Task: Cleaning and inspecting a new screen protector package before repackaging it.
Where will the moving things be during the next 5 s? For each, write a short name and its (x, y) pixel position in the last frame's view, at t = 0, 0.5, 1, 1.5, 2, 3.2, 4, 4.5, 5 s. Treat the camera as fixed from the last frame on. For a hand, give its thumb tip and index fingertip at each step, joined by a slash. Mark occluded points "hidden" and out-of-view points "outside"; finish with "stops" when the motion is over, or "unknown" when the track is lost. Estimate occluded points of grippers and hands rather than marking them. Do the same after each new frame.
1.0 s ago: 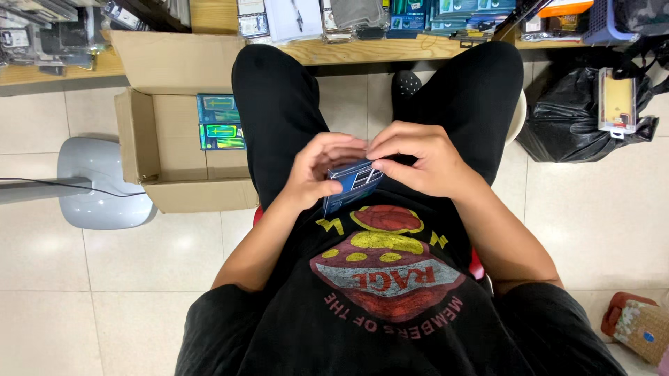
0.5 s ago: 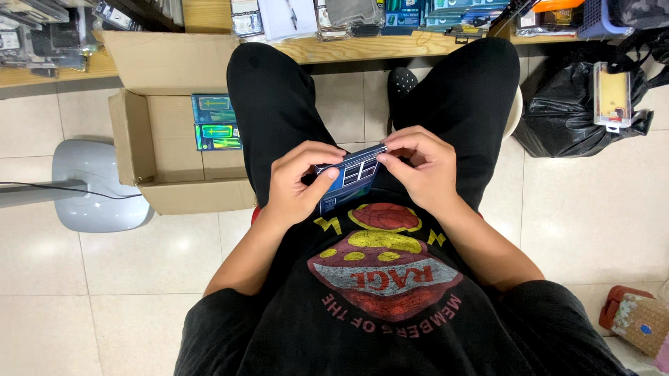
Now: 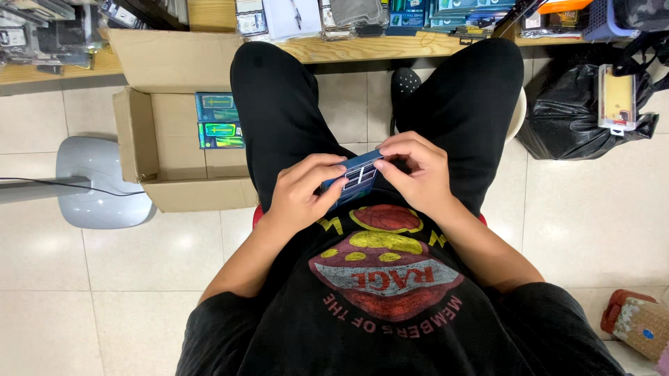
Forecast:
blue screen protector package: (356, 178) (355, 175) (347, 182) (352, 178) (351, 180) (348, 178) (303, 147) (283, 130) (309, 82)
left hand: (345, 176)/(347, 170) (349, 175)/(346, 163) (320, 188)/(350, 141) (324, 199)/(369, 133) (316, 189)/(371, 144) (340, 166)/(333, 154) (232, 106)/(254, 64) (214, 110)/(235, 69) (281, 120)/(300, 96)
right hand: (375, 157)/(380, 151) (378, 158)/(381, 146) (376, 157)/(381, 152) (388, 144)/(393, 143) (385, 152)/(392, 151) (368, 154)/(365, 147) (342, 205)/(334, 216) (329, 184)/(329, 172) (343, 151)/(345, 129)

